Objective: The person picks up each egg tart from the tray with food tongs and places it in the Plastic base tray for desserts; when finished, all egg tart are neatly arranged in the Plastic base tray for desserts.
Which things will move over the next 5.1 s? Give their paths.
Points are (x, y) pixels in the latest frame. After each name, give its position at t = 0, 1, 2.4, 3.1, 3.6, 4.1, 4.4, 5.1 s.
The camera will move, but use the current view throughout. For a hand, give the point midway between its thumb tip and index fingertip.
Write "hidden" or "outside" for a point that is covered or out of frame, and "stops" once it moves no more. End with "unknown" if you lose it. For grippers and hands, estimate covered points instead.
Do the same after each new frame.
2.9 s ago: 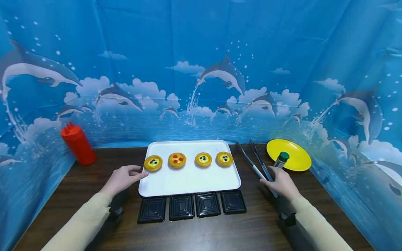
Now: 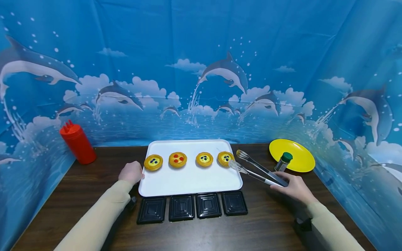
metal food tongs: (258, 172) (252, 169) (263, 178) (271, 201) (275, 214) (271, 217) (272, 216) (271, 207)
egg tart with blueberries: (225, 159) (225, 159) (231, 162) (235, 182) (236, 194) (233, 197) stops
right hand: (268, 180) (261, 178) (272, 186) (284, 211) (287, 223) (284, 224) (284, 224) (284, 216)

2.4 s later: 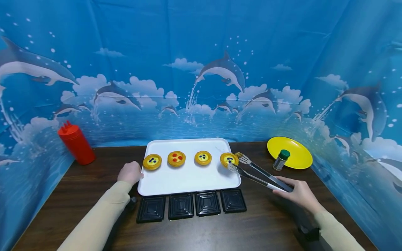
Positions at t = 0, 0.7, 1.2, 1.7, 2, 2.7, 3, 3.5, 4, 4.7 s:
metal food tongs: (261, 176) (269, 198) (273, 210) (270, 213) (270, 212) (269, 204) (259, 190) (247, 173) (240, 166) (231, 164)
egg tart with blueberries: (229, 160) (233, 180) (235, 192) (231, 195) stops
right hand: (270, 184) (282, 208) (285, 219) (282, 221) (282, 220) (282, 212) (271, 198) (257, 180) (249, 172) (240, 169)

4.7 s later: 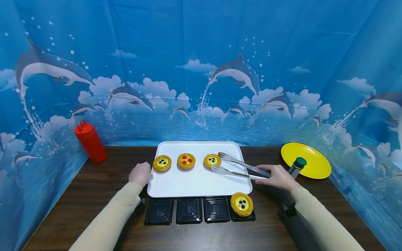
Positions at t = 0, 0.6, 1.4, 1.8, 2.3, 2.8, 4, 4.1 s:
metal food tongs: (242, 169) (237, 168) (238, 169) (241, 170) (246, 173) (250, 184) (254, 205) (254, 206)
egg tart with blueberries: (212, 161) (212, 161) (213, 162) (216, 162) (218, 164) (217, 175) (218, 197) (218, 198)
right hand: (251, 175) (246, 173) (248, 175) (250, 176) (257, 179) (260, 190) (266, 209) (266, 210)

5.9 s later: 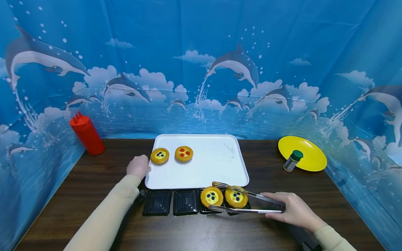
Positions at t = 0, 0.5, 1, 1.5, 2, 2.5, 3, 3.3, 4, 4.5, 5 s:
metal food tongs: (247, 202) (249, 200) (249, 193) (242, 175) (234, 162) (225, 158) (218, 157) (215, 157) (209, 156) (209, 156) (212, 158)
right hand: (259, 205) (260, 204) (260, 198) (253, 181) (243, 166) (234, 162) (227, 161) (224, 161) (218, 159) (218, 159) (221, 162)

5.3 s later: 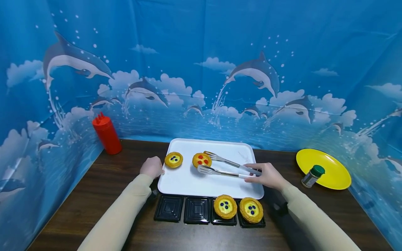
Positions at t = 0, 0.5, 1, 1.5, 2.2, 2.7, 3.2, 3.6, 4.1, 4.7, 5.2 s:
metal food tongs: (230, 168) (234, 178) (236, 189) (235, 199) (233, 206) (233, 207) (233, 205) (234, 201) (231, 188) (222, 170) (216, 163)
egg tart with red berries: (202, 161) (203, 171) (203, 182) (200, 194) (199, 202) stops
right hand: (240, 174) (245, 183) (248, 193) (248, 203) (247, 209) (246, 209) (246, 208) (247, 205) (243, 193) (232, 175) (227, 168)

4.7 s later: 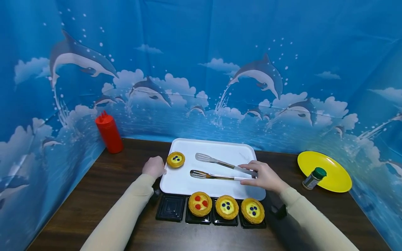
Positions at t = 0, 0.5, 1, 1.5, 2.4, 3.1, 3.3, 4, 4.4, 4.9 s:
metal food tongs: (224, 171) (219, 164) (213, 164) (205, 162) (203, 161) (210, 166) (211, 170) (214, 188) (211, 197) (210, 201)
egg tart with blueberries: (176, 160) (176, 160) (176, 160) (176, 160) (175, 157) (179, 161) (179, 165) (178, 184) (175, 194) (174, 198)
right hand: (235, 176) (229, 168) (223, 167) (214, 165) (212, 165) (221, 171) (223, 175) (227, 191) (225, 199) (223, 203)

